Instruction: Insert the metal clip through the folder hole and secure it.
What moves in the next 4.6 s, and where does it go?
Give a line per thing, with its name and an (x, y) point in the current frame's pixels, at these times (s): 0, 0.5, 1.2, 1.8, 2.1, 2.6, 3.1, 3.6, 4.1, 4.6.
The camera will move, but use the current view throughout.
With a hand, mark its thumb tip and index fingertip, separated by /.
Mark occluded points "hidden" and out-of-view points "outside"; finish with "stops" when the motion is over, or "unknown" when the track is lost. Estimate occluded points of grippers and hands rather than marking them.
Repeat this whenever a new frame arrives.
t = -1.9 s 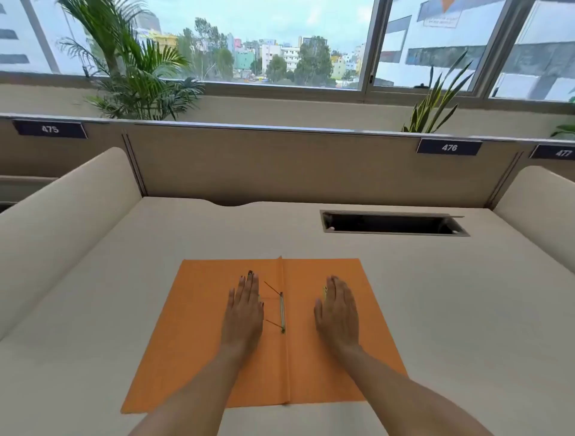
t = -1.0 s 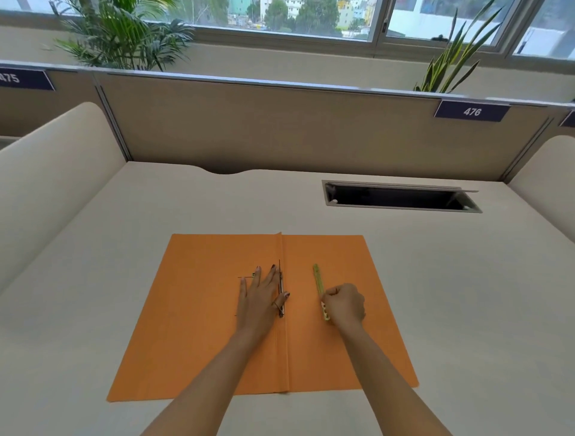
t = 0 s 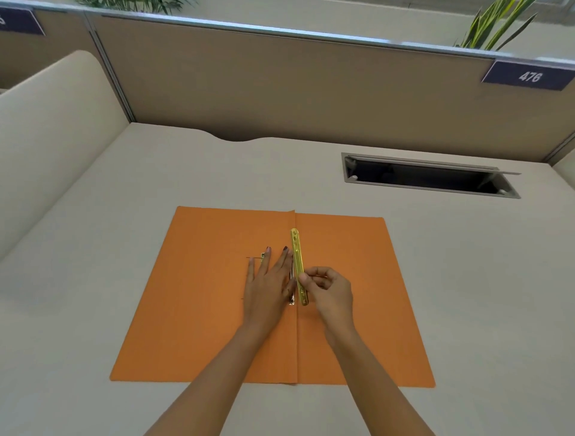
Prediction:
gold metal clip bar: (300, 267) (296, 278) (297, 278) (298, 275) (297, 273) (296, 272) (294, 271) (291, 272) (289, 282) (292, 283)
left hand: (294, 274)/(290, 248) (294, 273)/(290, 248) (284, 295)/(292, 290) (284, 279)/(291, 291) (291, 280)/(293, 292) (295, 285)/(295, 291) (295, 284)/(294, 290) (292, 284)/(293, 292) (277, 286)/(280, 287) (290, 282)/(290, 263)
right hand: (300, 275)/(304, 273) (297, 278)/(302, 280) (303, 284)/(305, 285) (307, 282)/(310, 284) (305, 282)/(309, 283) (304, 283)/(306, 282) (302, 282)/(304, 281) (301, 288)/(303, 287) (295, 297)/(295, 296) (303, 291)/(302, 290)

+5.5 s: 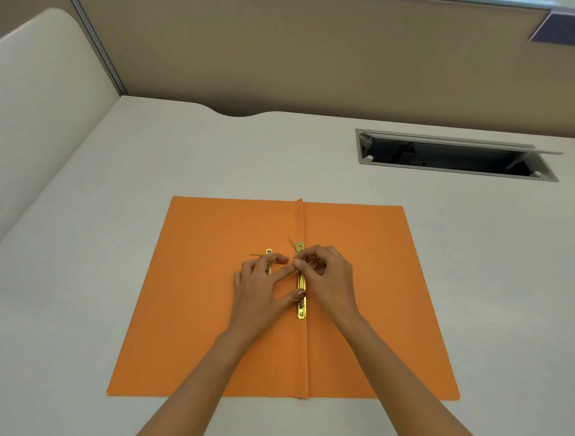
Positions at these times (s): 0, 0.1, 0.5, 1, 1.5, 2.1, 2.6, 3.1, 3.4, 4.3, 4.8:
left hand: (304, 290)/(299, 264) (304, 290)/(300, 263) (304, 290)/(301, 257) (307, 290)/(305, 260) (306, 290)/(304, 257) (306, 290)/(304, 258) (306, 290)/(304, 258) (305, 290)/(303, 257) (306, 289)/(303, 259) (311, 284)/(306, 251) (307, 282)/(305, 252)
right hand: (295, 262)/(296, 254) (296, 261)/(299, 250) (300, 253)/(299, 252) (300, 255)/(300, 250) (310, 250)/(310, 249) (308, 245)/(306, 244) (299, 239)/(298, 237) (304, 234)/(309, 224) (304, 243)/(303, 232) (318, 302)/(312, 290) (304, 306)/(303, 302)

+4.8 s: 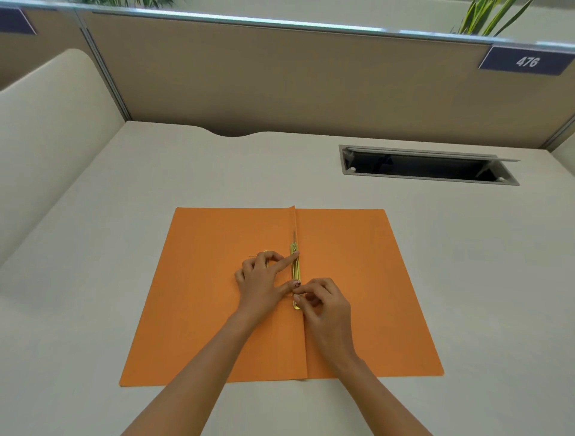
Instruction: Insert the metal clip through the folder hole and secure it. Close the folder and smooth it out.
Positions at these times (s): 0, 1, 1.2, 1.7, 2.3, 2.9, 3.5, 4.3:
orange paper folder: (299, 288) (299, 288) (299, 288) (299, 288) (299, 288) (299, 288) (299, 288) (283, 299)
left hand: (299, 277)/(296, 250) (302, 278)/(297, 252) (302, 279)/(297, 252) (301, 279)/(297, 252) (301, 279)/(297, 252) (301, 277)/(297, 253) (195, 303)/(160, 291) (136, 263)/(155, 255)
right hand: (296, 296)/(295, 292) (305, 303)/(301, 300) (304, 305)/(301, 303) (308, 317)/(306, 318) (307, 341)/(296, 339) (298, 306)/(301, 311) (297, 301)/(300, 291) (303, 301)/(301, 293)

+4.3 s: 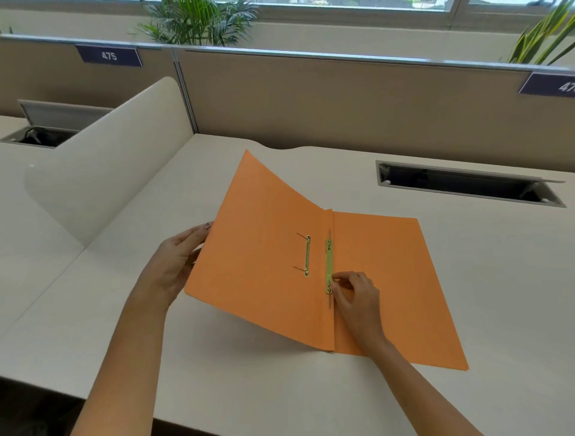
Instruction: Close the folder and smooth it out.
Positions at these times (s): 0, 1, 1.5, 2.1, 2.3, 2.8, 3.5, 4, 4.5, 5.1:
orange paper folder: (319, 272) (395, 267) (384, 286) (365, 277) (363, 277) (350, 236) (331, 179) (331, 182) (337, 180) (336, 175)
left hand: (211, 225)/(223, 224) (378, 273)/(370, 250) (356, 295)/(349, 267) (344, 290)/(331, 258) (324, 277)/(303, 250) (302, 229)/(295, 217) (294, 173)/(289, 168) (301, 174)/(292, 168) (319, 204)/(304, 184) (320, 194)/(302, 182)
right hand: (334, 286)/(333, 280) (503, 278)/(461, 289) (451, 321)/(456, 320) (420, 311)/(439, 306) (414, 301)/(426, 303) (403, 261)/(410, 260) (366, 190)/(375, 192) (365, 194)/(379, 190) (353, 212)/(359, 200) (358, 204)/(370, 189)

